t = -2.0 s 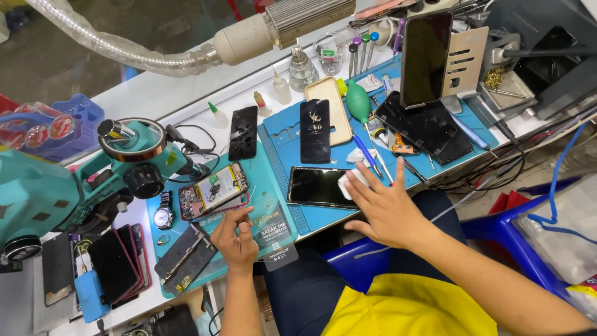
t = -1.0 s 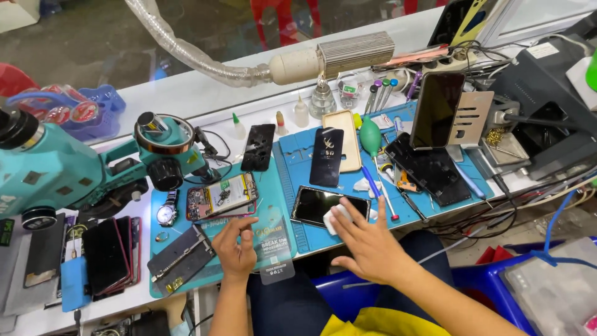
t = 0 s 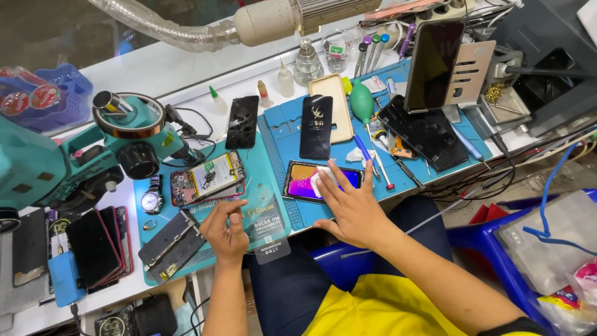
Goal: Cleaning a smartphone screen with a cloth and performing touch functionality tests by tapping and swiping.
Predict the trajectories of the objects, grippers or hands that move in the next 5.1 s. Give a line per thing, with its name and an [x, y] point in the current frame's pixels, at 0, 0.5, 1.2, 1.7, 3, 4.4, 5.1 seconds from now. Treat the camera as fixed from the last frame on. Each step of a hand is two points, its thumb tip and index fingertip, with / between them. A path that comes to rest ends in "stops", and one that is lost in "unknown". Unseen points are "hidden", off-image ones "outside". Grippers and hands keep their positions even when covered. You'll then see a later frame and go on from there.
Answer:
glass screen protector: [315, 127] [315, 127] [315, 127] [315, 127] [300, 133] [328, 148] [337, 122]
black ESD backing film: [315, 127] [315, 127] [315, 127] [315, 127] [300, 133] [328, 148] [330, 158]
left hand: [231, 213]/[249, 201] [232, 213]/[249, 201] [232, 212]/[247, 200] [233, 212]/[247, 200] [274, 136]/[272, 136] [282, 144]/[288, 150] [300, 176]/[301, 177]
right hand: [309, 226]/[316, 181] [312, 214]/[312, 187] [326, 204]/[312, 152] [326, 201]/[313, 151] [320, 155]/[319, 127] [352, 169]/[353, 133] [353, 154]/[367, 110]

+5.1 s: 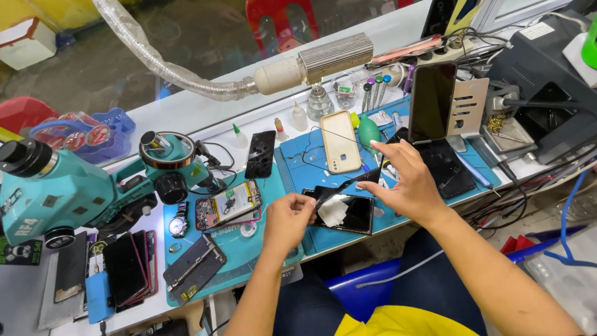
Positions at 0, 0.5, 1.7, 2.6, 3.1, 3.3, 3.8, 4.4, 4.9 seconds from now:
white cleaning cloth: [333, 212] [333, 212] [333, 212] [324, 213] [328, 203] [301, 205] [317, 210] [352, 204] [341, 214]
glass screen protector: [347, 154] [345, 131] [319, 155] [314, 154] [312, 156] [314, 158] [317, 157] [318, 159] [313, 160]
black ESD backing film: [341, 187] [311, 159] [301, 163] stops
left hand: [314, 204]/[314, 205] [281, 158]/[282, 159] [304, 182]/[317, 123] [296, 180]/[308, 123] [293, 180]/[304, 123] [295, 183]/[309, 126] [297, 182]/[310, 125] [299, 184]/[312, 126] [294, 185]/[306, 126]
right hand: [361, 183]/[371, 143] [359, 164]/[373, 128] [344, 185]/[355, 162] [315, 261]/[324, 215] [318, 247]/[327, 205] [291, 253]/[299, 208] [308, 259]/[316, 213] [339, 248]/[351, 205] [332, 263]/[341, 217]

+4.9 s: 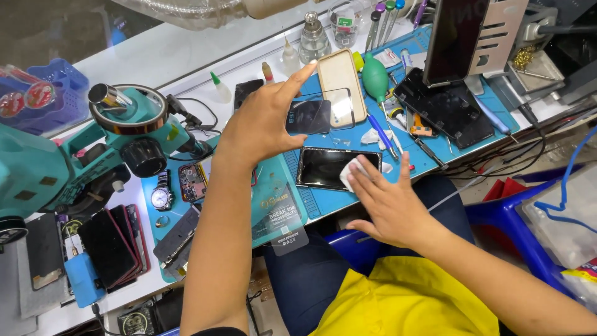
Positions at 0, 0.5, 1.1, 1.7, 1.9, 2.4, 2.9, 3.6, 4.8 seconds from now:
white cleaning cloth: [352, 174] [343, 170] [325, 159] [324, 175] [347, 167] [367, 162] [336, 177] [317, 154] [375, 180]
glass screen protector: [319, 111] [318, 112] [320, 113] [324, 114] [323, 114] [325, 123] [327, 132] [313, 126] [337, 155]
left hand: [298, 144]/[311, 66] [296, 145]/[310, 67] [299, 146]/[314, 68] [300, 149]/[318, 72] [300, 149]/[316, 73] [305, 155]/[322, 81] [307, 162]/[325, 91] [293, 160]/[305, 84] [319, 180]/[337, 114]
right hand: [343, 227]/[350, 176] [332, 224]/[341, 172] [314, 210]/[324, 161] [318, 229]/[322, 177] [339, 218]/[345, 167] [357, 212]/[366, 162] [328, 230]/[334, 179] [307, 199]/[317, 155] [386, 198]/[375, 184]

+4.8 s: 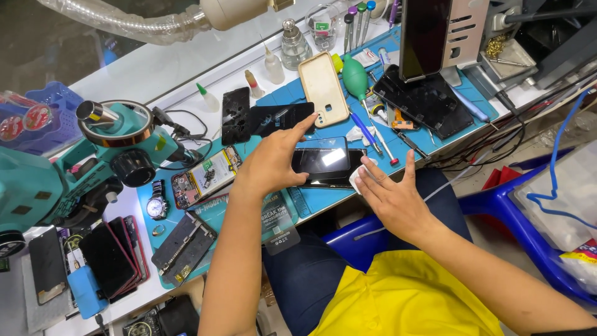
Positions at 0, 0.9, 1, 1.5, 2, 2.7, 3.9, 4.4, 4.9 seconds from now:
white cleaning cloth: [360, 177] [419, 140] [421, 107] stops
glass screen protector: [317, 156] [328, 167] [328, 168] [330, 168] [332, 168] [328, 167] stops
left hand: [302, 181]/[313, 116] [314, 190]/[328, 129] [316, 191]/[329, 130] [313, 190]/[328, 130] [314, 189]/[330, 130] [320, 186]/[314, 127] [288, 195]/[270, 164] stops
right hand: [370, 195]/[359, 181] [433, 147]/[427, 119] [427, 127]/[436, 88] [352, 191]/[344, 143] [352, 188]/[345, 142] [355, 186]/[348, 142] [355, 184]/[349, 139] [357, 191]/[352, 138] [358, 184]/[350, 138]

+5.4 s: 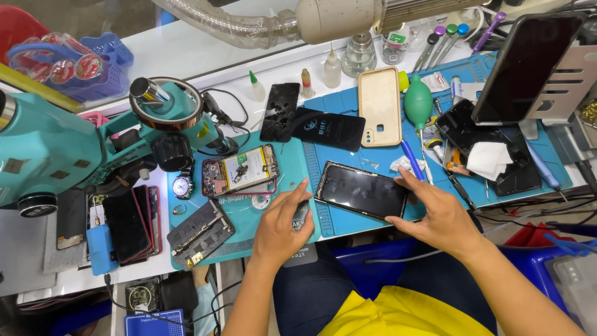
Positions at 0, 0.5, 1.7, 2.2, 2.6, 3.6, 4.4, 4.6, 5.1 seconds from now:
left hand: [307, 212]/[307, 179] [337, 208]/[369, 147] [317, 206]/[336, 140] [321, 199]/[318, 134] [324, 176]/[314, 132] [327, 178]/[322, 129] [325, 181]/[318, 130] stops
right hand: [394, 218]/[400, 168] [392, 218]/[400, 167] [393, 219]/[400, 168] [392, 218]/[403, 169] [392, 219]/[410, 171] [390, 216]/[415, 171] [391, 217]/[416, 177] stops

